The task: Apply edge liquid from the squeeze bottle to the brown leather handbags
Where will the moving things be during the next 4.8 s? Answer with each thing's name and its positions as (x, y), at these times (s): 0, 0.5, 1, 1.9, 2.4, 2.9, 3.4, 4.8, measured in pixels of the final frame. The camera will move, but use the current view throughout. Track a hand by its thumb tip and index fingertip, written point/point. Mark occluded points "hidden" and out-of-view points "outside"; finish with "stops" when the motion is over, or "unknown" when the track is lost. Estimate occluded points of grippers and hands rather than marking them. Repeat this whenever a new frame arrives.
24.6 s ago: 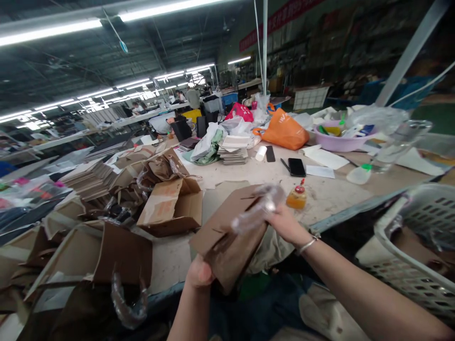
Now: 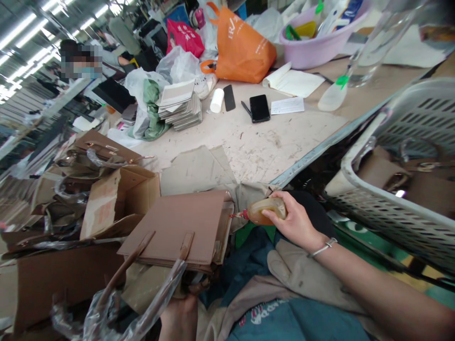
brown leather handbag: (178, 237) (174, 226) (181, 180) (180, 207) (178, 211) (179, 212) (177, 215) (169, 194)
amber squeeze bottle with red nozzle: (263, 211) (259, 205) (246, 190) (258, 189) (261, 186) (258, 187) (254, 187) (250, 194)
left hand: (167, 271)/(168, 251) (155, 250)/(166, 233) (152, 171)/(165, 160) (144, 220)/(160, 206) (152, 227)/(164, 217) (155, 233)/(164, 218) (151, 229)/(160, 217) (152, 188)/(157, 176)
right hand: (265, 210)/(270, 198) (260, 206)/(263, 194) (246, 192)/(246, 180) (256, 186)/(260, 176) (259, 182)/(265, 174) (256, 184)/(261, 176) (253, 187)/(256, 177) (251, 197)/(250, 188)

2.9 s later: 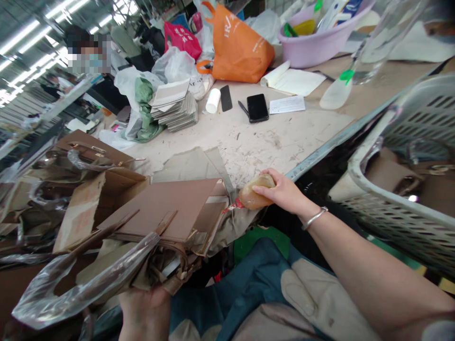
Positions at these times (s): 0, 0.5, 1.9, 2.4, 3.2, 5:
brown leather handbag: (162, 223) (159, 226) (147, 201) (166, 180) (164, 181) (167, 175)
amber squeeze bottle with red nozzle: (255, 192) (251, 192) (246, 201) (252, 201) (253, 198) (257, 184)
left hand: (130, 250)/(144, 231) (123, 246)/(137, 230) (125, 195)/(133, 180) (143, 169)/(150, 160) (137, 169)/(147, 160) (144, 163)/(150, 151)
right hand: (253, 188)/(259, 180) (250, 193)/(253, 181) (248, 205)/(246, 194) (253, 206)/(252, 194) (258, 200)/(253, 190) (259, 188)/(261, 176)

